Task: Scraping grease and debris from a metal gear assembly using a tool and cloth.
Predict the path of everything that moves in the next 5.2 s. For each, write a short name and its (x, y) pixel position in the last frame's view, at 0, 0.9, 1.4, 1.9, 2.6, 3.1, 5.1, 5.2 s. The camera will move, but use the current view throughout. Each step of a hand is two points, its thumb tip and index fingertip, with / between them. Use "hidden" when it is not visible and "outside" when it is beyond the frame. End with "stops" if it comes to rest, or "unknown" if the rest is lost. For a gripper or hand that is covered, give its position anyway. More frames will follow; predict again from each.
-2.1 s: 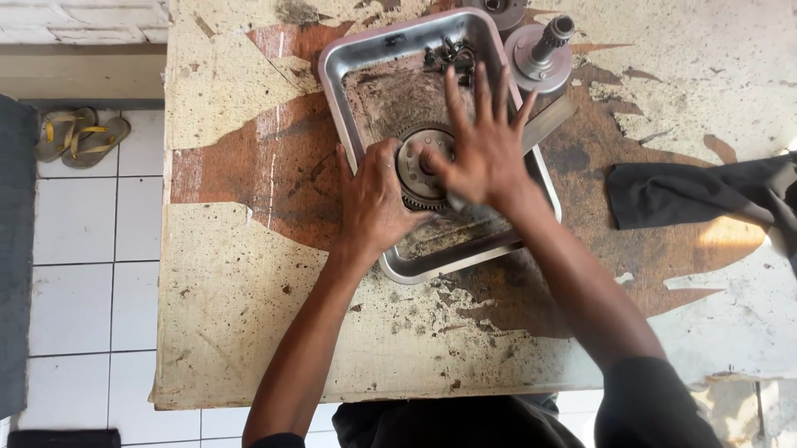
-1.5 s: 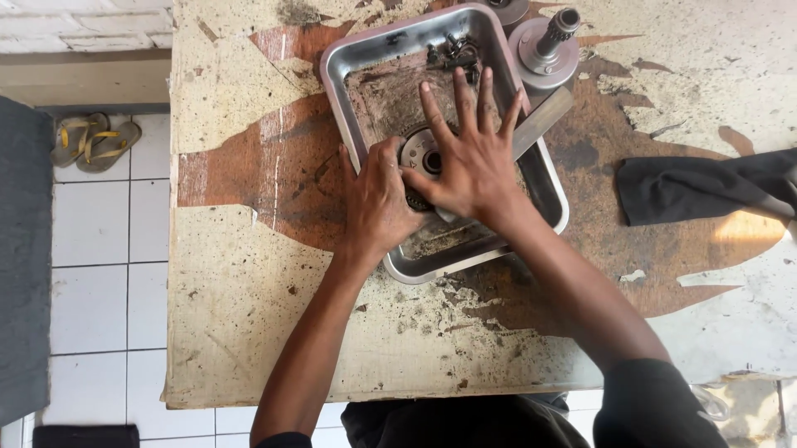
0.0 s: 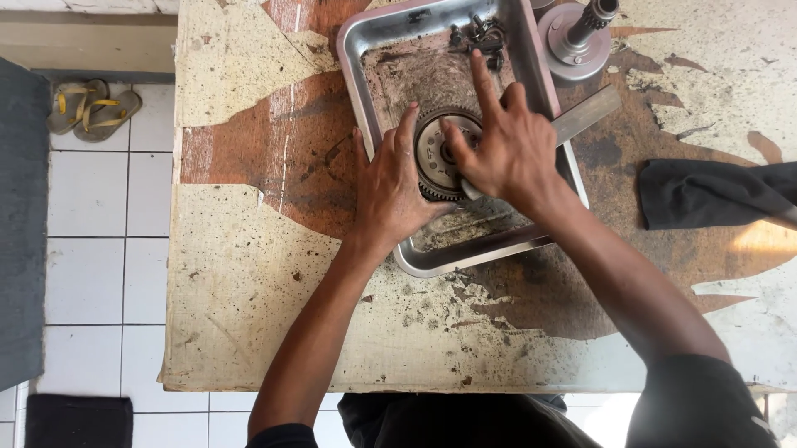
flat metal file: (542, 142) (553, 155) (568, 140) (576, 134) (551, 147) (551, 155) (643, 151) (643, 151)
round toothed gear assembly: (450, 153) (452, 151) (452, 149) (451, 149) (449, 151) (453, 148) (467, 140) (462, 141)
left hand: (469, 206)/(407, 106) (471, 204)/(403, 100) (467, 203)/(401, 97) (455, 201)/(405, 98) (462, 204)/(404, 99) (465, 203)/(403, 100) (463, 190)/(469, 134) (447, 193)/(474, 137)
right hand: (440, 120)/(479, 49) (439, 135)/(487, 55) (454, 113)/(503, 37) (462, 106)/(516, 26) (423, 143)/(466, 54) (433, 150)/(468, 59) unknown

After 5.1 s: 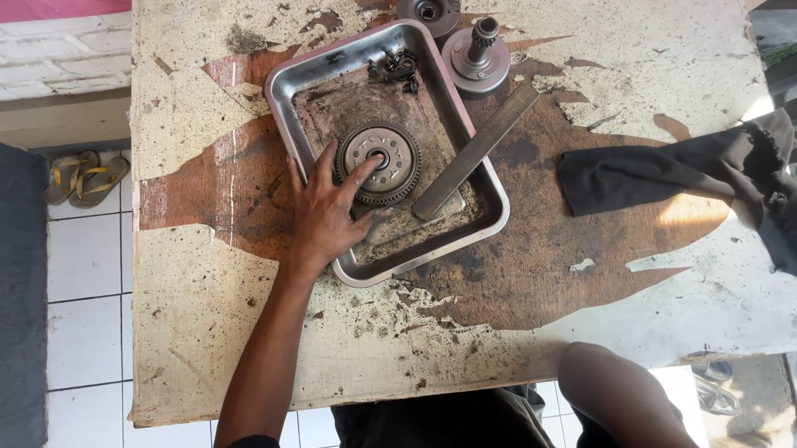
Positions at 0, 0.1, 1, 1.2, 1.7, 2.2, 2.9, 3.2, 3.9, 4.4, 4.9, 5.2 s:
flat metal file: (476, 151) (476, 151) (469, 137) (450, 141) (443, 145) (435, 136) (440, 146) (434, 155) (447, 157) (453, 146) (458, 147) (451, 149)
left hand: (385, 208)/(378, 158) (376, 212)/(384, 160) (360, 212)/(367, 170) (357, 213)/(367, 172) (360, 214)/(369, 172) (368, 215)/(363, 171) (377, 222)/(368, 171) (378, 218)/(364, 172) (377, 217)/(365, 171) (380, 223)/(368, 175) (379, 220)/(369, 175) (380, 216)/(369, 178)

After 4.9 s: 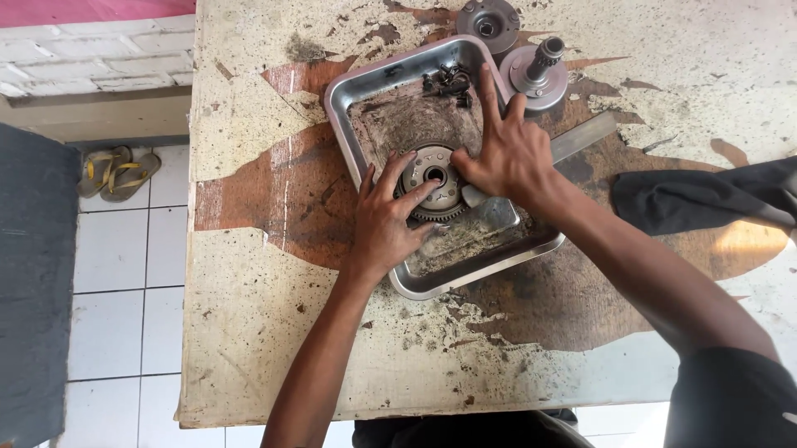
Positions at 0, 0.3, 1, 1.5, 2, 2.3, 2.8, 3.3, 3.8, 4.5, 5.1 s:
flat metal file: (539, 159) (536, 161) (503, 169) (518, 165) (505, 170) (498, 173) (499, 171) (537, 141) (539, 144) (500, 168) (523, 149)
left hand: (440, 229)/(436, 184) (442, 224)/(435, 187) (445, 218)/(432, 197) (445, 223)/(432, 193) (446, 226)/(436, 186) (451, 214)/(437, 181) (438, 214)/(437, 179) (435, 219)/(436, 177) (430, 220)/(434, 179) stops
right hand: (447, 141)/(490, 62) (437, 147)/(466, 72) (405, 162)/(434, 86) (413, 165)/(439, 88) (411, 160)/(435, 83) (452, 148)/(456, 141) (475, 201)/(505, 148) (484, 182)/(504, 147) (482, 189)/(497, 157) (454, 211)/(468, 178) (483, 188)/(494, 162)

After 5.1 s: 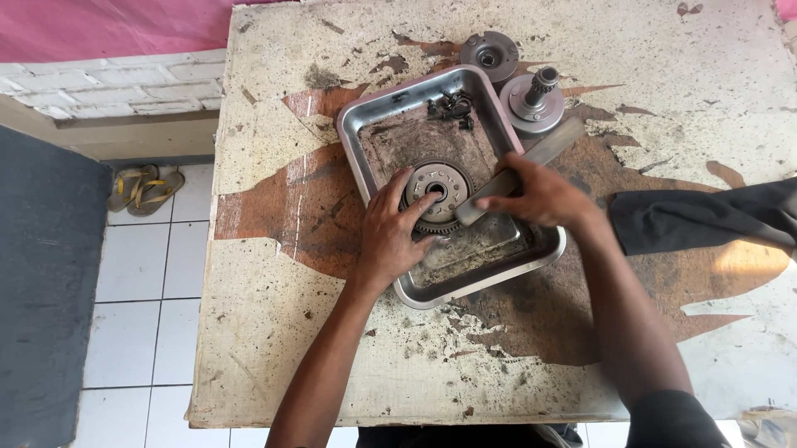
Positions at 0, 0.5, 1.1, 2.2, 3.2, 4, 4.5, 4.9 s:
flat metal file: (521, 171) (521, 173) (556, 174) (467, 245) (405, 221) (421, 228) (431, 218) (411, 260)
round toothed gear assembly: (436, 195) (435, 194) (439, 191) (476, 187) (470, 192) (472, 204) stops
left hand: (431, 235)/(438, 196) (429, 234)/(437, 195) (420, 227)/(442, 192) (442, 246)/(446, 212) (429, 213)/(408, 185) (448, 201)/(435, 175) (455, 196)/(454, 171) (430, 236)/(426, 213)
right hand: (483, 206)/(495, 182) (477, 210)/(495, 181) (545, 198)/(533, 164) (448, 253)/(457, 245) (456, 248)/(466, 179) (462, 252)/(459, 201) (466, 257)/(461, 207) (464, 256)/(456, 198)

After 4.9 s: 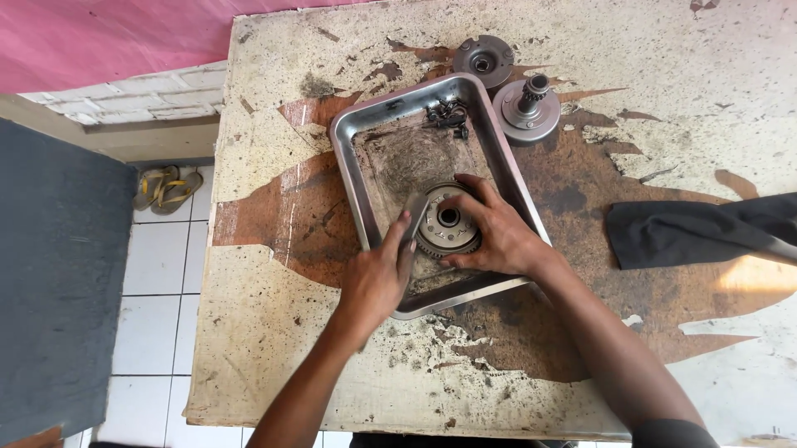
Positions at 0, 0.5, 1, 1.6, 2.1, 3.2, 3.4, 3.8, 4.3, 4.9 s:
flat metal file: (389, 269) (387, 273) (386, 278) (388, 268) (380, 279) (372, 287) (378, 264) (369, 272) (372, 246) (369, 261)
left hand: (407, 245)/(407, 221) (404, 250)/(405, 222) (402, 256)/(404, 230) (408, 250)/(411, 221) (397, 260)/(402, 232) (394, 269)/(394, 238) (398, 243)/(398, 212) (388, 254)/(396, 232) (396, 234)/(406, 203) (396, 255)/(406, 219)

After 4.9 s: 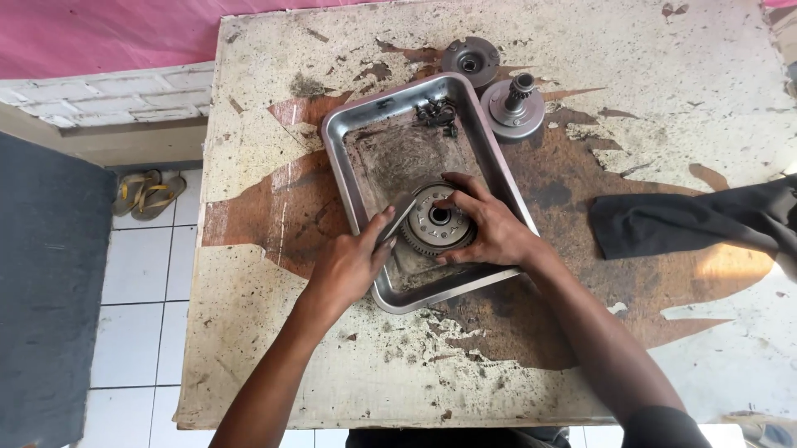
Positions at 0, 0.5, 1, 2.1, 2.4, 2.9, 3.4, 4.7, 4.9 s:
flat metal file: (361, 255) (358, 261) (361, 252) (355, 230) (333, 244) (362, 242) (367, 243) (364, 252) (370, 241)
left hand: (388, 248)/(396, 213) (382, 248)/(392, 217) (386, 244)/(393, 213) (378, 219)/(381, 190) (354, 224)/(352, 197) (391, 230)/(391, 195) (388, 240)/(393, 211) (384, 247)/(384, 219) (392, 231)/(393, 204)
right hand: (436, 263)/(434, 205) (435, 264)/(434, 205) (461, 272)/(430, 188) (460, 265)/(446, 171) (459, 266)/(446, 170) (467, 256)/(471, 151) (482, 245)/(469, 162) (475, 250)/(462, 190) (472, 251)/(463, 192)

